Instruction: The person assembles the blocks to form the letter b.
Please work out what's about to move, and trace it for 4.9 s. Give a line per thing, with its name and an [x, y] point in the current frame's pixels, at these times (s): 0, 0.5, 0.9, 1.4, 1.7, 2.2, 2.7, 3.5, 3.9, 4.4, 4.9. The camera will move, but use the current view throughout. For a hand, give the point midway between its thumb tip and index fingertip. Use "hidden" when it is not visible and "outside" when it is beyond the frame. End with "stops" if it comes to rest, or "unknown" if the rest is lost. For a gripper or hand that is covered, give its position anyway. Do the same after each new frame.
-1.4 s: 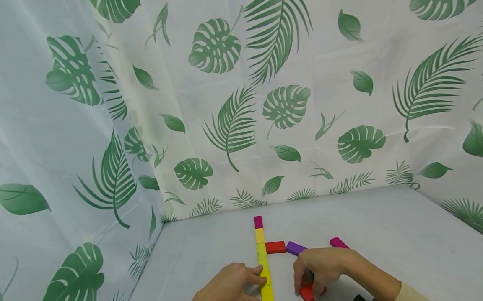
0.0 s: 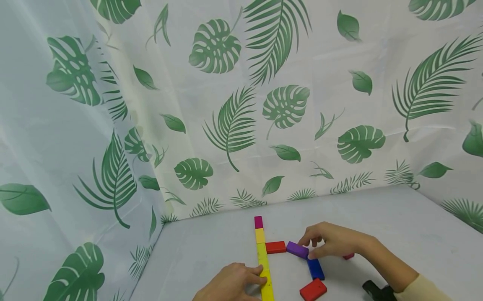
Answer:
magenta rectangular block: [346, 254] [346, 254] [346, 254] [346, 254] [346, 254] [342, 248] [330, 243] [299, 252] [292, 257] [288, 265] [285, 275]
right hand: [310, 252] [317, 249] [322, 247] [329, 244] [335, 244] [341, 248] [331, 242] [300, 251] [294, 255] [289, 263] [287, 273]

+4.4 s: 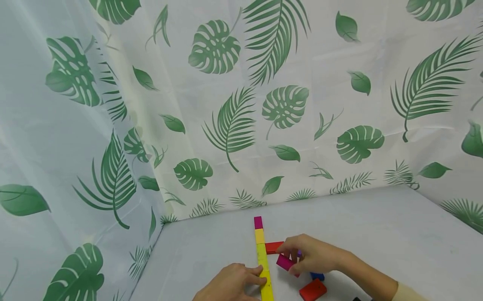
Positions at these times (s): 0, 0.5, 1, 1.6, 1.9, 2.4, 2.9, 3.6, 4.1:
magenta rectangular block: [288, 265] [285, 275] [285, 285] [286, 290] [285, 294] stops
right hand: [289, 263] [287, 273] [285, 283] [286, 289] [286, 290] [287, 291] [288, 289] [313, 290] [314, 292]

